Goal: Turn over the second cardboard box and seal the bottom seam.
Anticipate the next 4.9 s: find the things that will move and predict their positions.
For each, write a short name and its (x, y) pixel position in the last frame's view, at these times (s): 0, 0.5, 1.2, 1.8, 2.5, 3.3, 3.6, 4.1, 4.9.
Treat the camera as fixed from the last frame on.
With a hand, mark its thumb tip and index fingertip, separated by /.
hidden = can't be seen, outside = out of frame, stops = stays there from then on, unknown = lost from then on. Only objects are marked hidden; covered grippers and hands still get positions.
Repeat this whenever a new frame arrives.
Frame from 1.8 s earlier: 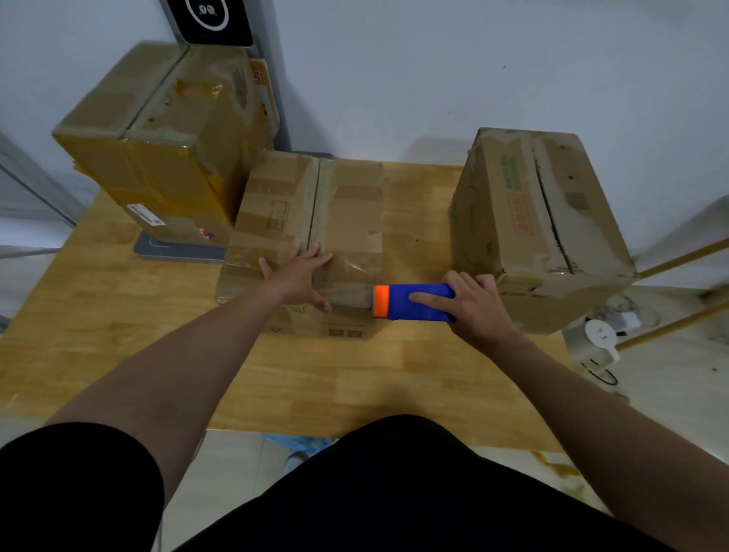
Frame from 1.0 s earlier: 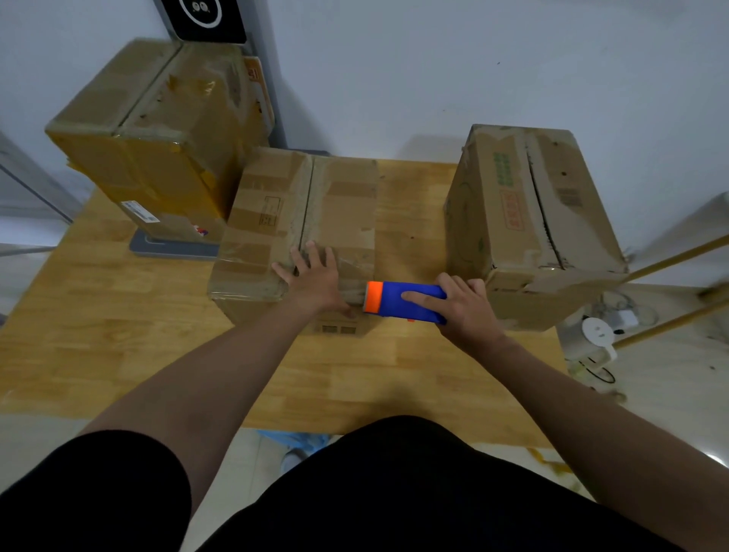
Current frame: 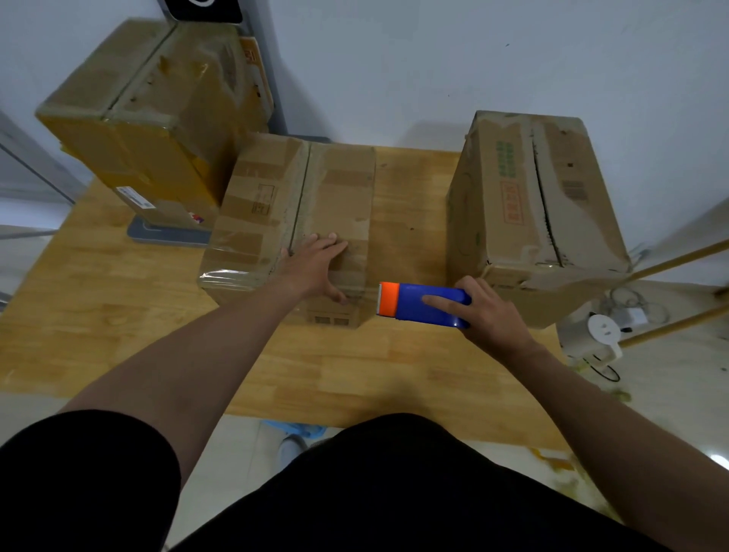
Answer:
blue and orange tape dispenser: (420, 304) (403, 297) (422, 299) (445, 304) (405, 299) (415, 327) stops
left hand: (345, 304)/(342, 240) (352, 301)/(343, 240) (366, 295)/(348, 238) (366, 295)/(349, 237) (366, 289)/(350, 238) (355, 288)/(348, 238) (308, 284)/(319, 247) (256, 300)/(272, 270) (231, 317)/(229, 276)
right hand: (457, 321)/(427, 290) (431, 308)/(403, 283) (457, 316)/(430, 286) (478, 322)/(455, 290) (422, 306)/(406, 282) (431, 325)/(426, 309) (417, 301)/(403, 278) (306, 302)/(282, 273) (336, 329)/(335, 282)

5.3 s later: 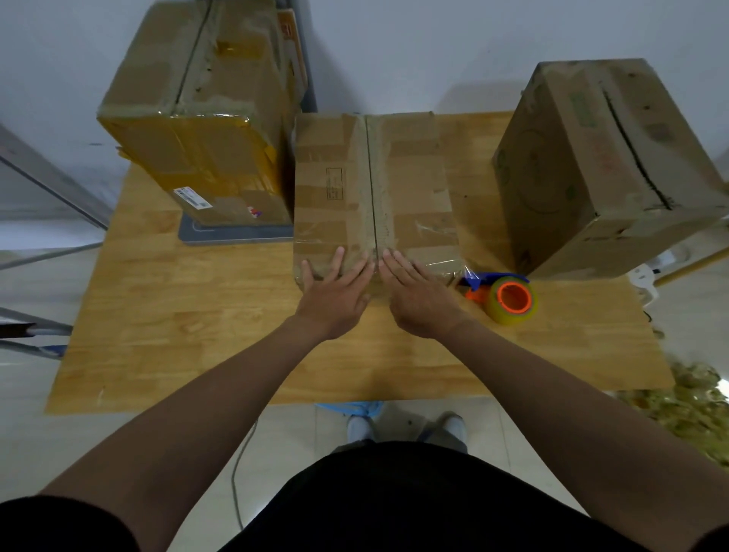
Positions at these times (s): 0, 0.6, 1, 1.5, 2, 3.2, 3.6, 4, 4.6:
left hand: (370, 292)/(371, 260) (350, 259)/(323, 233) (346, 256)/(301, 228) (335, 259)/(300, 238) (368, 272)/(360, 235) (349, 282)/(351, 256) (316, 282)/(346, 266) (298, 275)/(341, 255) (356, 253)/(354, 229)
right hand: (395, 295)/(386, 260) (426, 262)/(451, 243) (429, 248)/(450, 242) (436, 248)/(461, 243) (396, 265)/(378, 241) (373, 279)/(376, 255) (409, 275)/(385, 262) (469, 277)/(432, 240) (433, 245)/(440, 219)

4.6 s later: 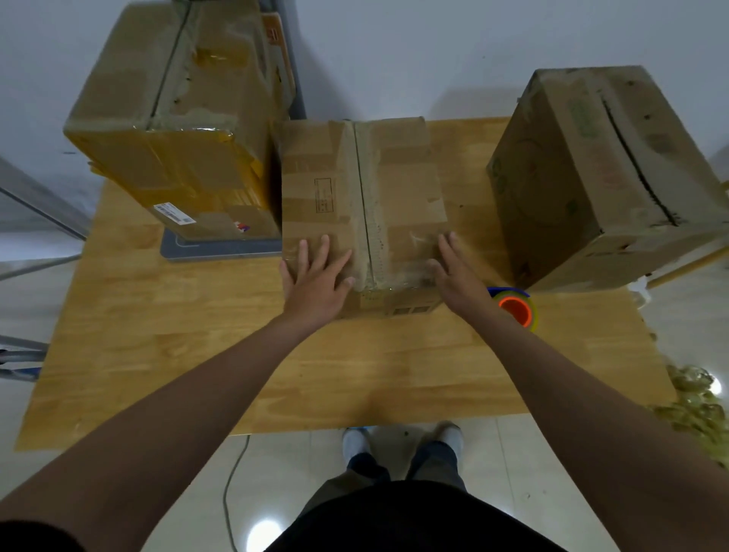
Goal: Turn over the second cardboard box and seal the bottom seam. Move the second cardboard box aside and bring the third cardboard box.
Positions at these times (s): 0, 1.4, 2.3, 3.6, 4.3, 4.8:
low cardboard box with tape patches: (363, 213) (415, 175) (443, 125) (455, 143) stops
cardboard box with green and red print: (598, 178) (598, 178) (598, 178) (616, 179) outside (381, 140)
left hand: (350, 275)/(348, 248) (394, 243)/(401, 206) (428, 184)/(429, 154) (667, 188)/(610, 160) outside (426, 265)/(345, 129)
right hand: (432, 265)/(437, 236) (453, 238)/(460, 209) (478, 180)/(486, 157) (712, 189)/(714, 151) outside (500, 215)/(491, 137)

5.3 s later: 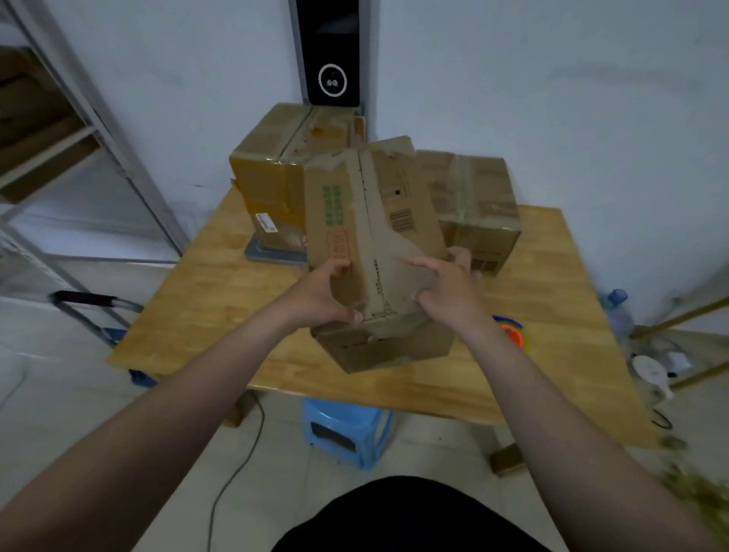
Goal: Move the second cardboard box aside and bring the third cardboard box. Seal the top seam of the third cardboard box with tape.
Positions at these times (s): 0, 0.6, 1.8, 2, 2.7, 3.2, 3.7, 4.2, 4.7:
blue and orange tape dispenser: (509, 331) (509, 331) (509, 331) (509, 331) (509, 331) (512, 325) (547, 219) (468, 179) (429, 190)
cardboard box with green and red print: (376, 250) (356, 319) (397, 283) (408, 282) (406, 269) (404, 268) (409, 281) stops
left hand: (359, 316)/(345, 264) (339, 312)/(327, 291) (343, 282)/(325, 267) (359, 280)/(338, 267) (512, 263)/(506, 245) (504, 263)/(498, 238) (506, 199)/(509, 214) (434, 144)/(440, 162) (385, 175)/(387, 184)
right hand: (417, 292)/(403, 261) (367, 337)/(378, 314) (426, 309)/(408, 273) (445, 300)/(428, 269) (528, 316)/(529, 304) (525, 331)/(521, 325) (562, 244)/(554, 221) (488, 197)/(481, 169) (451, 202)/(470, 159)

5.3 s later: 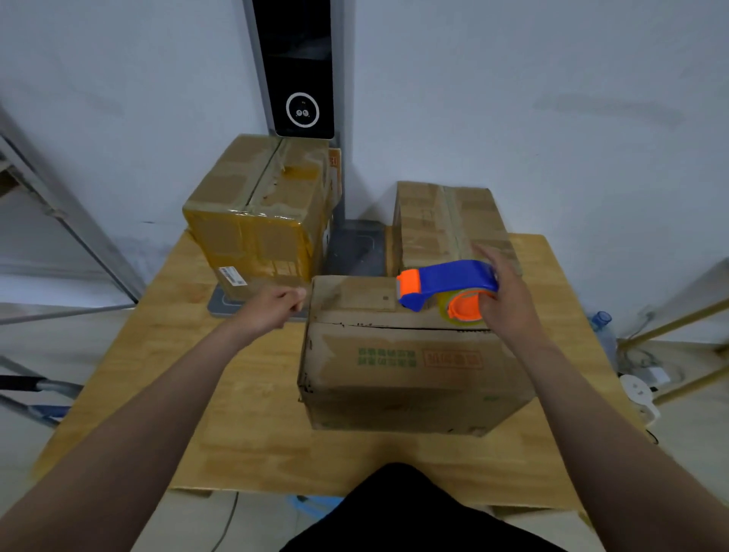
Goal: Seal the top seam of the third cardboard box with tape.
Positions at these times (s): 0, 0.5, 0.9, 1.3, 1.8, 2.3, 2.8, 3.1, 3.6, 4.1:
blue and orange tape dispenser: (449, 289) (408, 304) (402, 309) (401, 315) (403, 319) (412, 313) (486, 314) (485, 316) stops
cardboard box with green and red print: (410, 355) (410, 355) (410, 355) (410, 355) (410, 355) (415, 353) (420, 353) (420, 353) (436, 354) (426, 353)
left hand: (303, 288)/(299, 310) (277, 309)/(269, 331) (292, 320)/(290, 341) (306, 321)/(313, 329) (301, 297)/(298, 323) (317, 308)/(312, 326) (323, 305)/(311, 326) (325, 306)/(314, 328) (387, 346)/(357, 317) (421, 348)/(407, 321)
right hand: (489, 304)/(477, 249) (444, 314)/(434, 268) (441, 319)/(429, 275) (440, 326)/(430, 282) (441, 328)/(431, 283) (450, 326)/(436, 279) (518, 326)/(503, 282) (509, 323)/(500, 283) stops

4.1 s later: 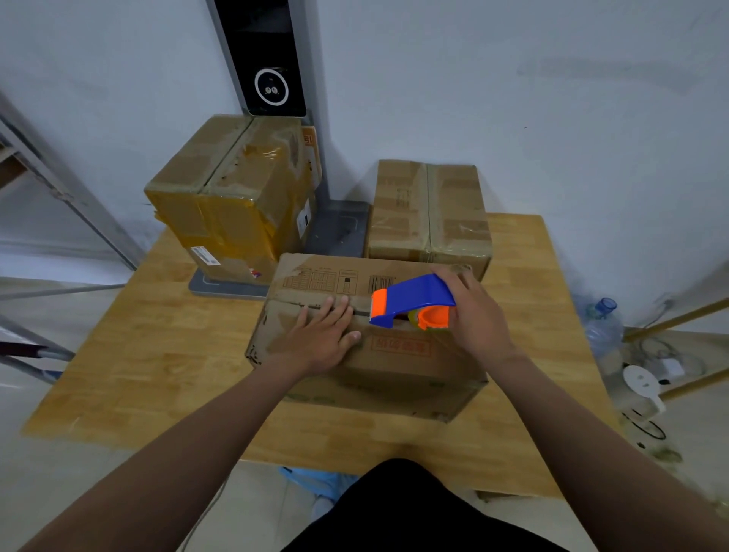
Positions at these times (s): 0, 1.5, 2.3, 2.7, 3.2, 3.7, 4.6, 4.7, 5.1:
blue and orange tape dispenser: (413, 300) (429, 295) (485, 307) (484, 308) (484, 308) (449, 307) (419, 301) (422, 301) (425, 300)
cardboard box with green and red print: (367, 335) (356, 337) (357, 335) (355, 334) (356, 331) (326, 332) (296, 322) (296, 322) (301, 317)
left hand: (357, 329)/(351, 302) (308, 300)/(272, 285) (329, 311)/(298, 288) (424, 334)/(398, 301) (479, 346)/(409, 299) (435, 338)/(377, 298) (397, 319)/(350, 286) (397, 319)/(352, 285) (402, 320)/(356, 284)
right hand: (446, 307)/(435, 267) (466, 305)/(456, 262) (523, 317)/(517, 283) (522, 320)/(517, 285) (523, 320)/(516, 285) (489, 321)/(476, 280) (457, 312)/(438, 269) (461, 312)/(442, 269) (464, 312)/(450, 266)

